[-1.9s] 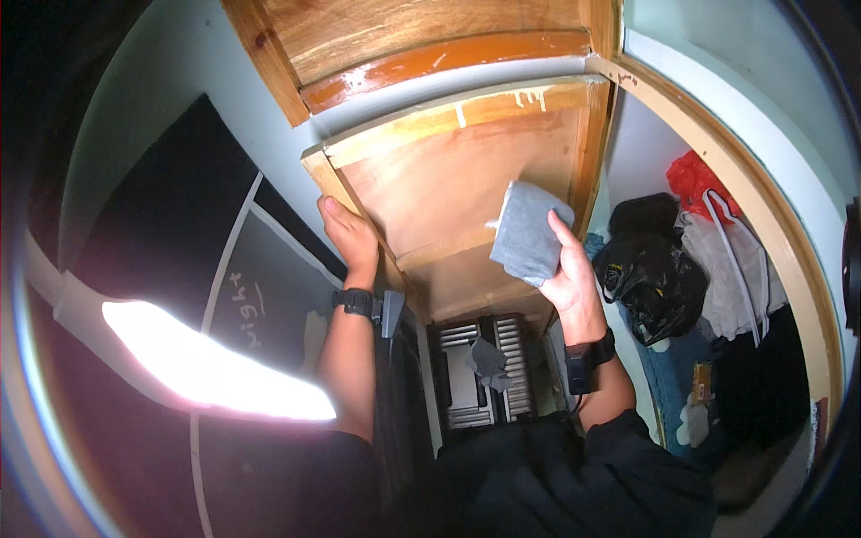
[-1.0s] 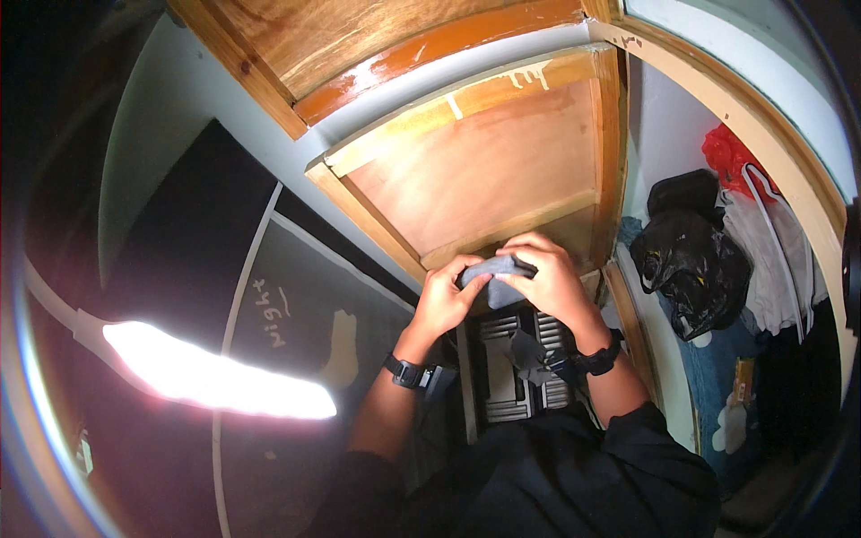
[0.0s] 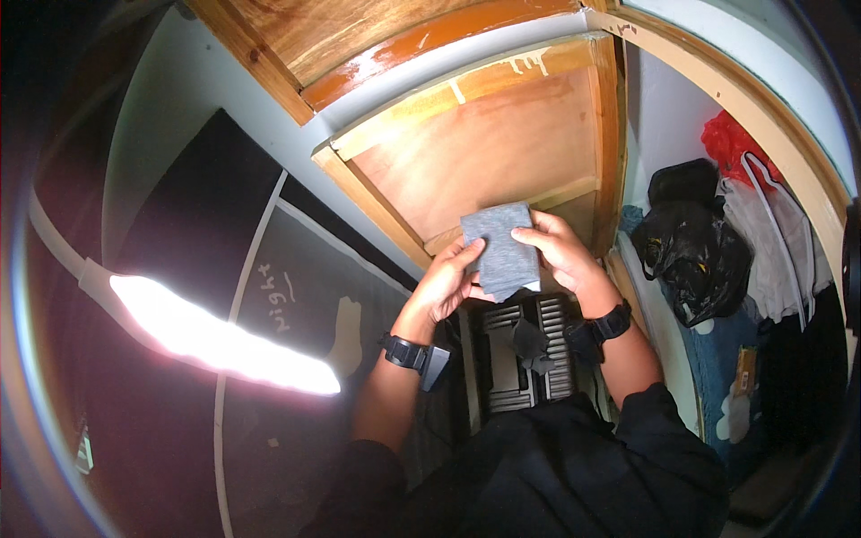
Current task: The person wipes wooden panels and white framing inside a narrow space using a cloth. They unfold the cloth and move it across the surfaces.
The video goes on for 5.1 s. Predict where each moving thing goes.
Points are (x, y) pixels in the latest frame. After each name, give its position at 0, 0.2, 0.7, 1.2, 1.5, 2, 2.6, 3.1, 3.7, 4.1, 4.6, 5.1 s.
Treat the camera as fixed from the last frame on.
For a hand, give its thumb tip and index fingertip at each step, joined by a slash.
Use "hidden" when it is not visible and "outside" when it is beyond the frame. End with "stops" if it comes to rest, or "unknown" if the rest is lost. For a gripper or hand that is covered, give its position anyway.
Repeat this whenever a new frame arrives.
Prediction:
gray-blue cleaning cloth: (500, 247) (494, 250) (493, 251) (493, 214) (533, 179) (565, 55) (354, 181) (596, 68) (346, 164) (412, 105) (534, 68) (338, 171)
left hand: (485, 245)/(494, 240) (485, 250)/(482, 227) (487, 268)/(484, 235) (472, 222)/(473, 215) (387, 215)/(378, 211) (312, 148)/(333, 137) (317, 140)/(344, 128) (323, 132)/(348, 120) (329, 129)/(353, 119) (320, 129)/(343, 122) (325, 129)/(350, 118) (321, 137)/(345, 128)
right hand: (513, 232)/(502, 222) (513, 243)/(511, 213) (511, 269)/(511, 230) (522, 227)/(493, 211) (534, 170)/(542, 154) (555, 66)/(578, 51) (372, 184)/(358, 160) (582, 82)/(605, 65) (363, 163)/(354, 138) (430, 112)/(422, 80) (524, 82)/(542, 58) (350, 170)/(338, 146)

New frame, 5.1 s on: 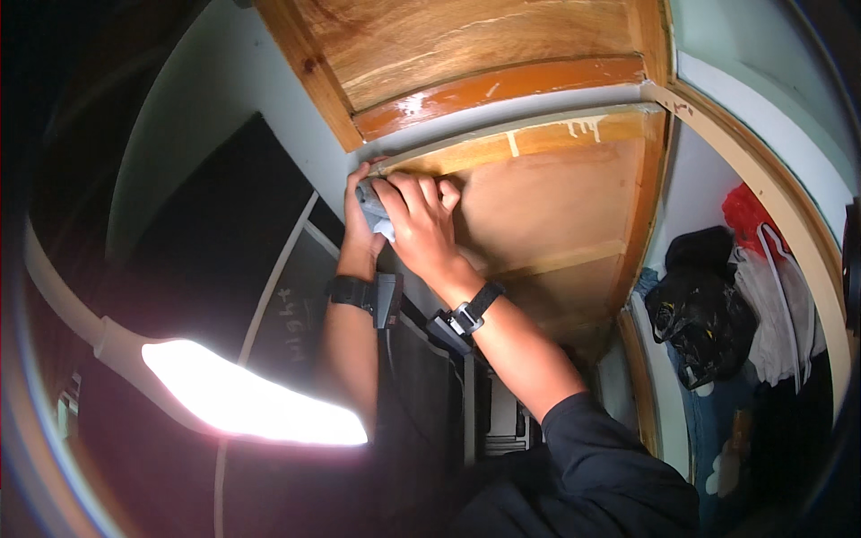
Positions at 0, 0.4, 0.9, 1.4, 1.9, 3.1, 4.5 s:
gray-blue cleaning cloth: (374, 207) (637, 124) (622, 164) (624, 161) (534, 171) (510, 177) (615, 222)
right hand: (386, 208)/(379, 182) (620, 144)/(651, 117) (607, 175)/(646, 157) (613, 165)/(639, 145) (533, 178)/(553, 157) (510, 187)/(524, 163) (610, 219)/(622, 217)

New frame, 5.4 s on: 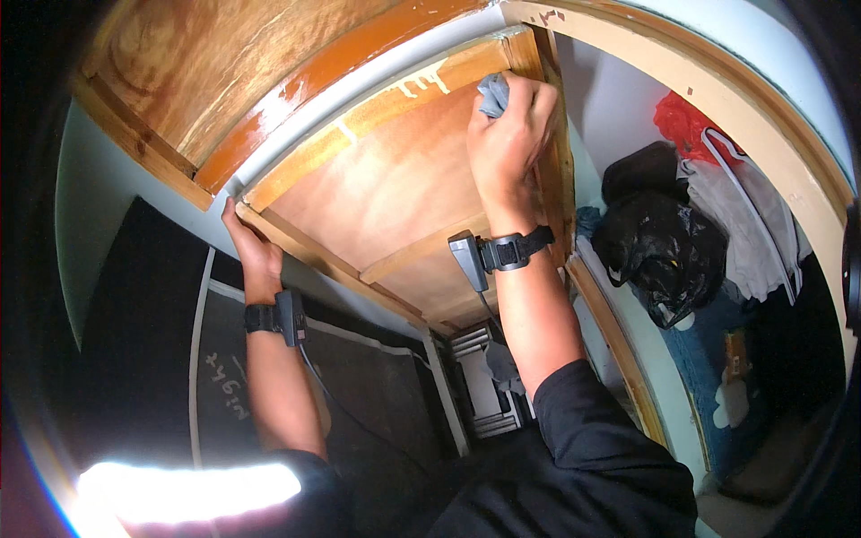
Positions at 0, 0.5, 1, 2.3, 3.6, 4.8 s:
gray-blue cleaning cloth: (494, 94) (514, 120) (525, 176) (508, 187) (514, 171) (518, 188)
right hand: (480, 102)/(505, 82) (496, 121)/(518, 112) (515, 176)/(531, 168) (498, 191)/(509, 175) (511, 183)/(510, 159) (511, 186)/(519, 174)

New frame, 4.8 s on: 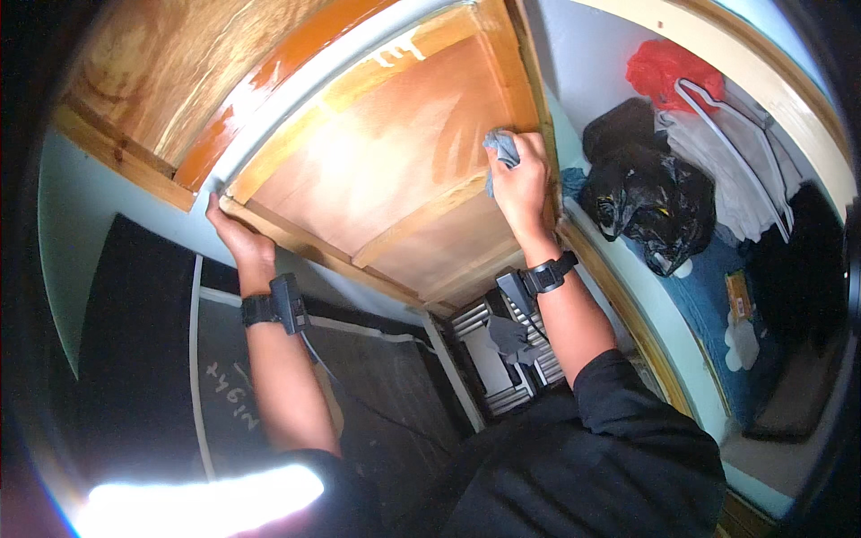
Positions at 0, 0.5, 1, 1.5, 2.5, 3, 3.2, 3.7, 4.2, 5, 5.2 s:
gray-blue cleaning cloth: (500, 152) (444, 187) (405, 202) (485, 172) (497, 153) (370, 246) (382, 252) (496, 226) (520, 178) (485, 189) (500, 175)
right hand: (493, 151)/(500, 138) (444, 189)/(450, 177) (415, 209)/(410, 188) (484, 178)/(484, 165) (487, 161)/(506, 166) (375, 258)/(384, 241) (390, 259)/(393, 236) (500, 208)/(480, 212) (518, 167)/(532, 162) (481, 180)/(494, 169) (496, 167)/(509, 161)

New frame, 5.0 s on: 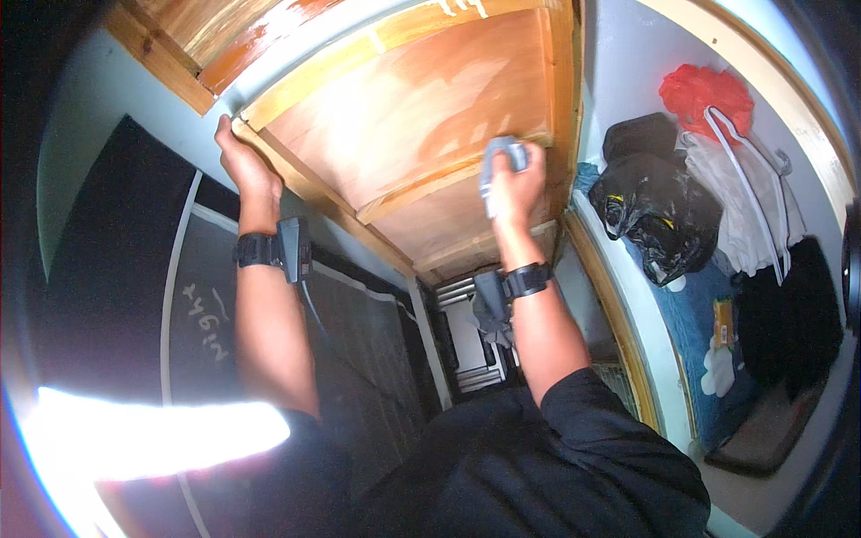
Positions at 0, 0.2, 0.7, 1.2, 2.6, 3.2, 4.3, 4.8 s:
gray-blue cleaning cloth: (502, 163) (520, 152) (353, 206) (375, 198) (468, 184) (525, 144) (445, 174) (360, 202)
right hand: (500, 153)/(515, 146) (517, 144)/(531, 141) (358, 206)/(369, 194) (378, 203)/(386, 187) (472, 189)/(479, 177) (513, 149)/(526, 134) (439, 167)/(447, 165) (354, 204)/(364, 197)

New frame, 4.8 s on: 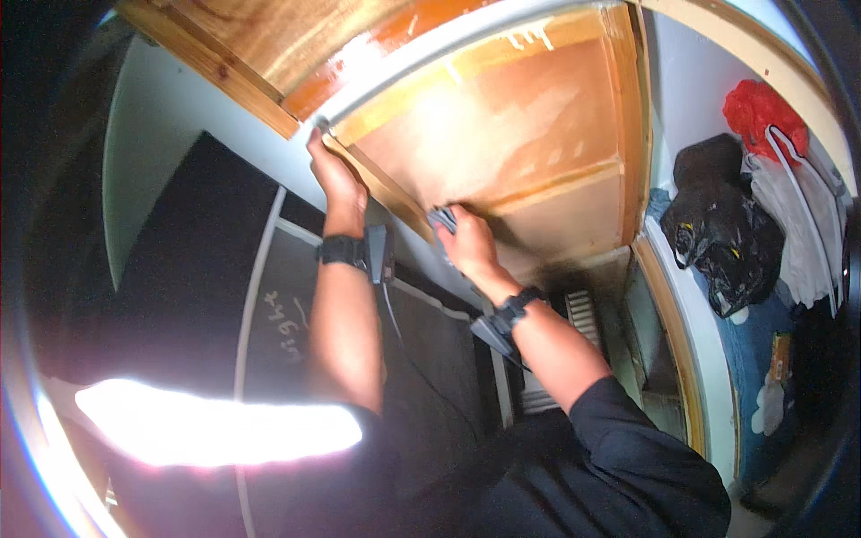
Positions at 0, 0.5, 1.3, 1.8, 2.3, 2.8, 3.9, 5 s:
gray-blue cleaning cloth: (441, 221) (549, 91) (528, 112) (428, 129) (368, 157) (434, 218) (372, 171) (425, 206)
right hand: (435, 223)/(446, 217) (549, 81)/(558, 77) (523, 101)/(536, 96) (424, 114)/(438, 103) (370, 159)/(368, 142) (435, 222)/(433, 207) (367, 161)/(385, 157) (425, 211)/(436, 193)

